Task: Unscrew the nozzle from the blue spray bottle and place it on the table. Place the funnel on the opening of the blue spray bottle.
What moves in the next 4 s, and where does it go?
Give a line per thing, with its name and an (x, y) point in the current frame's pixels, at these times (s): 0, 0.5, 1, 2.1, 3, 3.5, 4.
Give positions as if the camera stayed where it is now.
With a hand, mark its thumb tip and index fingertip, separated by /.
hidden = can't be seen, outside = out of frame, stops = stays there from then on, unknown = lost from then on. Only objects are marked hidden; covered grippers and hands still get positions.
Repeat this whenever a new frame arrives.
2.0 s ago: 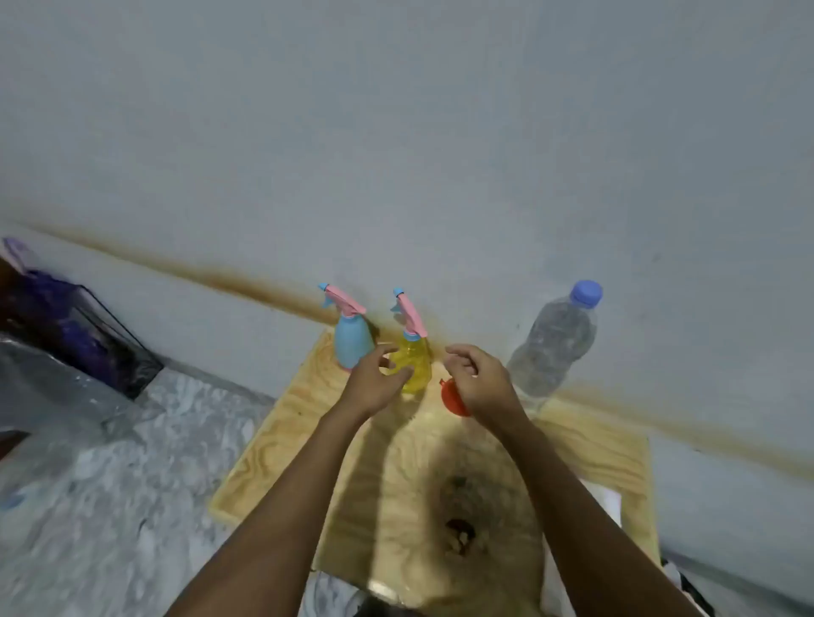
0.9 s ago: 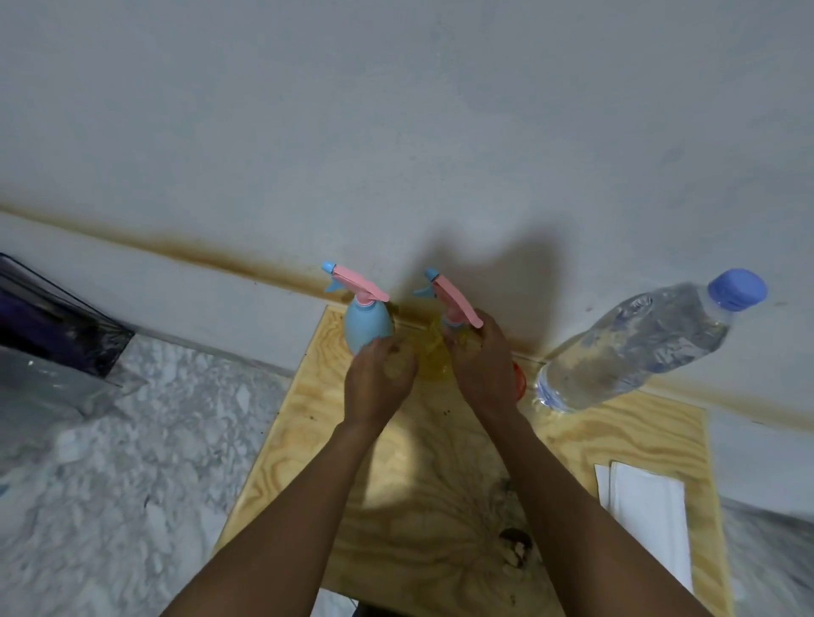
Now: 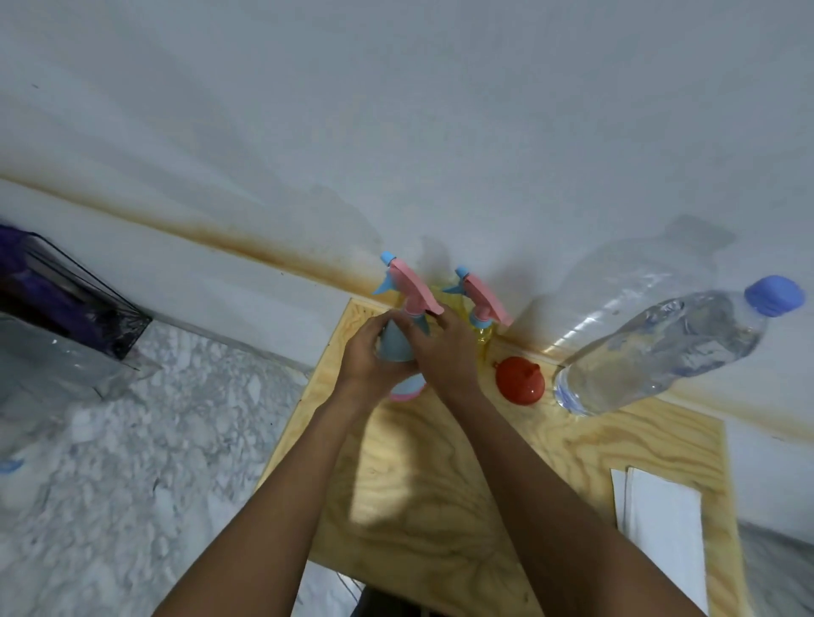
blue spray bottle body: (401, 355) (419, 410) (446, 430) (462, 436) (470, 460) stops
pink and blue spray nozzle: (411, 285) (429, 312) (479, 334) (529, 317) (532, 437) (541, 435) (528, 442)
left hand: (427, 359)/(409, 323) (443, 407)/(441, 364) (487, 438)/(476, 387) (492, 461)/(469, 406) (501, 479)/(478, 436) (499, 481)/(485, 449) (501, 483)/(476, 446)
right hand: (398, 313)/(410, 310) (428, 350)/(423, 355) (458, 375)/(464, 359) (538, 378)/(535, 373) (568, 465)/(558, 466) (576, 457)/(588, 450) (529, 373)/(534, 358)

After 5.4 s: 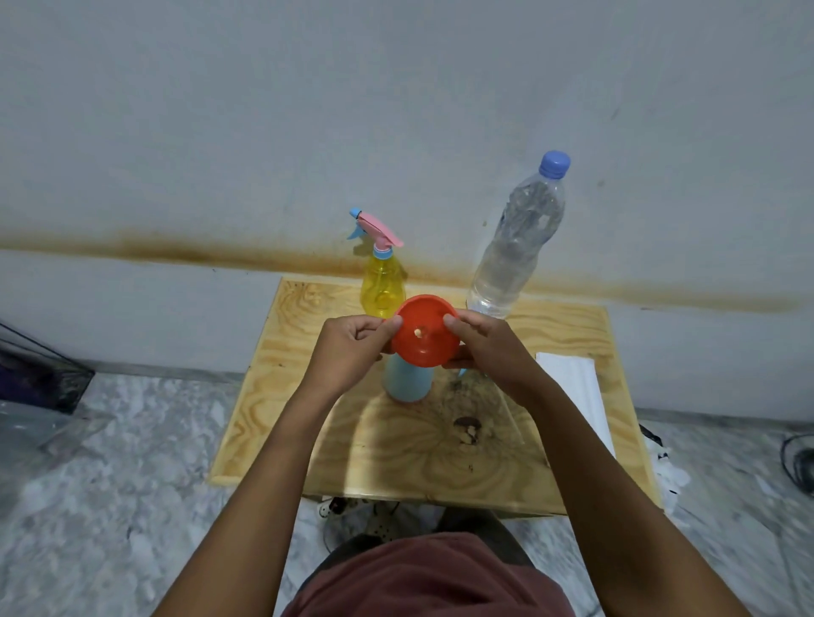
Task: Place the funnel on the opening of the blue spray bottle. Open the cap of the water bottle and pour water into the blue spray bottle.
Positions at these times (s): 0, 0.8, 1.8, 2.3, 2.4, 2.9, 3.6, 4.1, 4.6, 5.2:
red plastic funnel: (425, 331) (414, 334) stops
clear plastic water bottle: (518, 242) (518, 242) (516, 247) (516, 252) (521, 256) (534, 295) (531, 360) (538, 366) (541, 365) (545, 360)
blue bottle cap: (555, 164) (555, 164) (556, 163) (561, 172) (569, 178) (604, 194) (596, 289) (612, 302) (624, 310) (621, 304)
left hand: (398, 321)/(397, 336) (388, 322)/(389, 317) (556, 244)/(511, 198) (559, 244)/(522, 212) (563, 250)/(527, 216) (580, 293)/(539, 247) (596, 365)/(537, 322) (597, 381)/(554, 315) (602, 382)/(573, 321) (600, 381)/(571, 323)
right hand: (445, 317)/(433, 311) (439, 316)/(434, 320) (551, 179)/(571, 158) (540, 181)/(547, 172) (547, 185)/(554, 175) (575, 202)/(585, 188) (565, 297)/(572, 284) (579, 316)/(586, 290) (598, 312)/(611, 291) (608, 310)/(606, 274)

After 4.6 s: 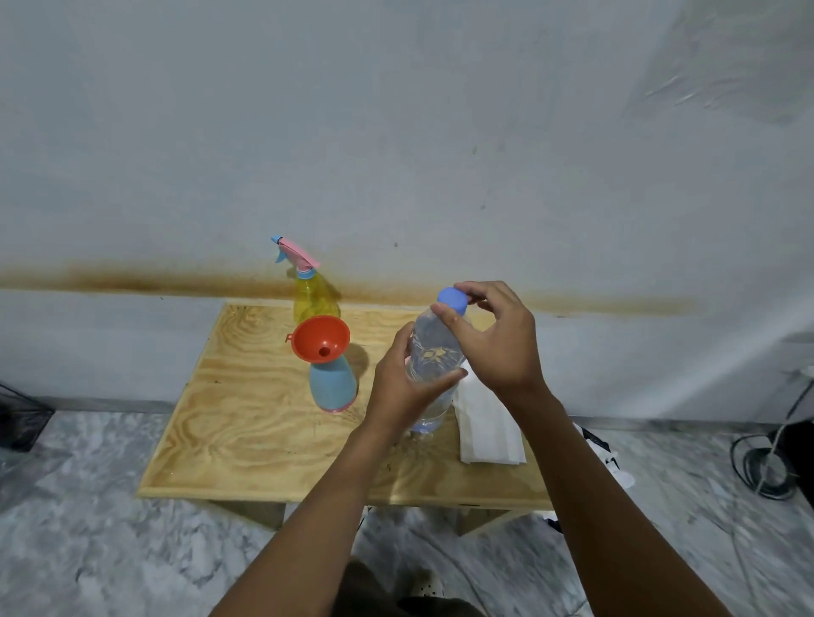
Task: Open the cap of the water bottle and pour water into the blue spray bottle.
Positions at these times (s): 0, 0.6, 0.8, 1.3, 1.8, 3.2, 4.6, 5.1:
clear plastic water bottle: (434, 363) (437, 359) (437, 356) (441, 345) (441, 345) (439, 351) (438, 347) (437, 341)
blue bottle cap: (453, 302) (449, 298) (451, 292) (454, 282) (454, 284) (491, 321) (440, 423) (440, 423)
left hand: (463, 369)/(432, 317) (462, 367)/(436, 320) (463, 364)/(437, 318) (467, 350)/(444, 309) (469, 354)/(443, 308) (465, 358)/(439, 309) (440, 336)/(431, 302) (422, 316)/(407, 287)
right hand: (437, 305)/(453, 289) (445, 303)/(449, 276) (435, 297)/(456, 278) (452, 288)/(451, 267) (443, 290)/(451, 271) (488, 331)/(499, 303) (426, 352)/(456, 305) (427, 329)/(452, 291)

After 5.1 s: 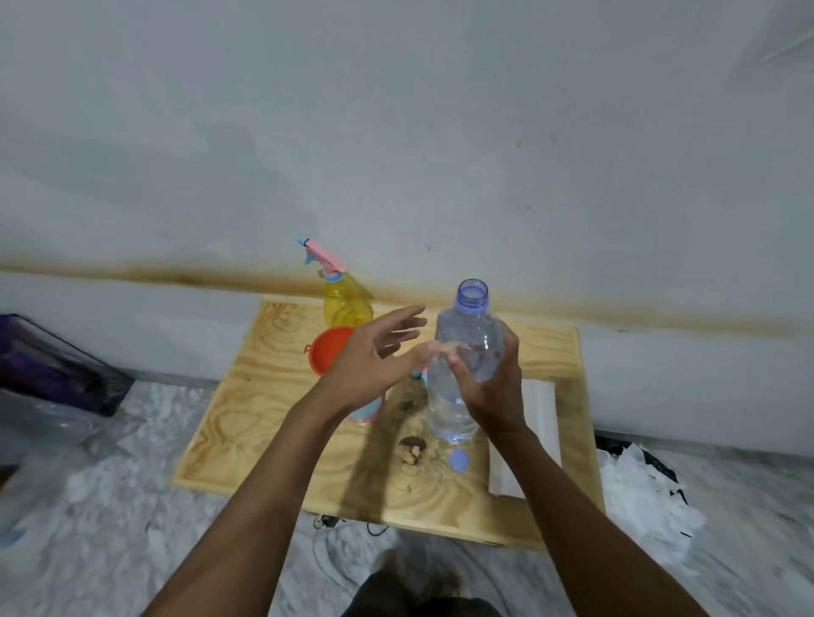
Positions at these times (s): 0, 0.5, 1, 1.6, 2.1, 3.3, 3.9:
blue spray bottle body: (368, 407) (368, 407) (342, 399) stops
clear plastic water bottle: (463, 365) (425, 361) (393, 419) (407, 439) (403, 444) stops
left hand: (439, 346)/(428, 306) (358, 379)/(315, 320) (357, 380)/(325, 332) stops
right hand: (449, 356)/(481, 312) (426, 331)/(454, 280) (395, 364)/(402, 318) (388, 379)/(392, 342) (382, 380)/(383, 352) (385, 379)/(384, 360) (380, 381)/(377, 359)

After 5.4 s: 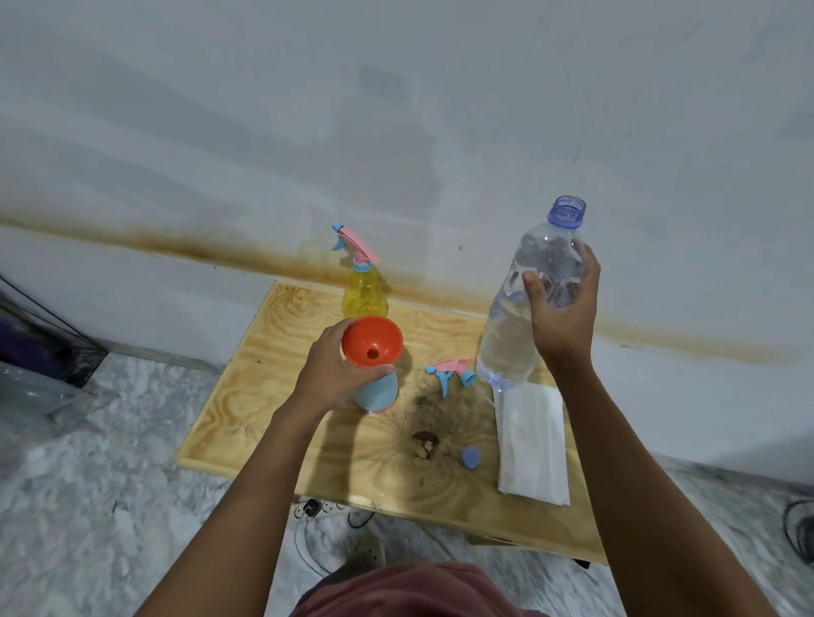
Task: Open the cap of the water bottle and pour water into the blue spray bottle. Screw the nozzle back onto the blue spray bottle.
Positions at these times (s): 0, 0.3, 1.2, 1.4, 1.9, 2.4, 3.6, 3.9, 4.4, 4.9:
pink and blue spray nozzle: (449, 370) (449, 370) (449, 370) (449, 370) (449, 370) (449, 370) (421, 369) (411, 370) (415, 356) (399, 281)
red plastic funnel: (373, 342) (372, 344) (371, 343) (372, 343) (372, 343) (395, 347) (424, 427) stops
clear plastic water bottle: (530, 302) (520, 297) (499, 318) (498, 311) stops
left hand: (391, 369)/(358, 318) (391, 369)/(356, 319) (391, 368)/(355, 319) (391, 368)/(355, 319) (394, 369)/(357, 318) (382, 373)/(374, 351) stops
right hand: (528, 274)/(571, 243) (513, 277)/(551, 249) (487, 309)/(534, 283) (491, 333)/(533, 319) (392, 333)/(396, 337) (422, 340)/(420, 335) (434, 378)/(436, 369) (436, 373)/(437, 376) (430, 372)/(437, 376) (409, 305)/(413, 287)

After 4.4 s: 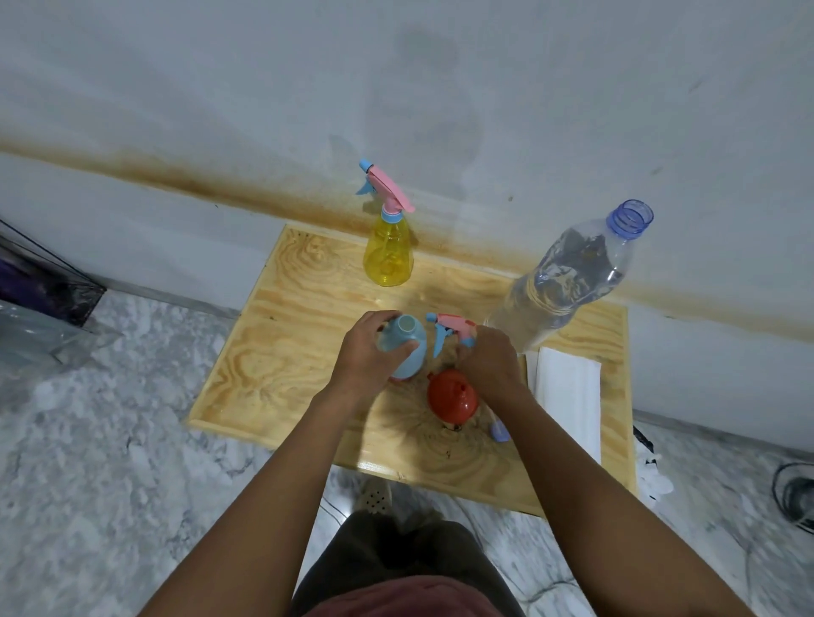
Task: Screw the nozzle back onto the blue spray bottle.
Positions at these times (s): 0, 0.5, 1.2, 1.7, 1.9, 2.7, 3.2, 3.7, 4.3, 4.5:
blue spray bottle body: (404, 346) (404, 348) (401, 343) (399, 334) (396, 324) (402, 305) (404, 301) (401, 295) (396, 295) (394, 295)
pink and blue spray nozzle: (454, 326) (473, 249) (411, 296) (406, 241) (401, 220) (407, 175) (423, 169) (426, 168) (396, 167) (397, 168)
left hand: (413, 342)/(401, 315) (414, 343)/(401, 315) (423, 357)/(406, 327) (420, 330)/(402, 297) (422, 318)/(402, 279) (432, 294)/(414, 255) (433, 290)/(416, 248) (428, 283)/(412, 243) stops
right hand: (463, 340)/(469, 343) (462, 273)/(467, 251) (408, 312)/(408, 295) (405, 270)/(401, 256) (399, 256)/(405, 245) (410, 227)/(415, 214) (425, 214)/(406, 204) (421, 212)/(407, 200) (399, 214)/(400, 201) (398, 213)/(400, 200)

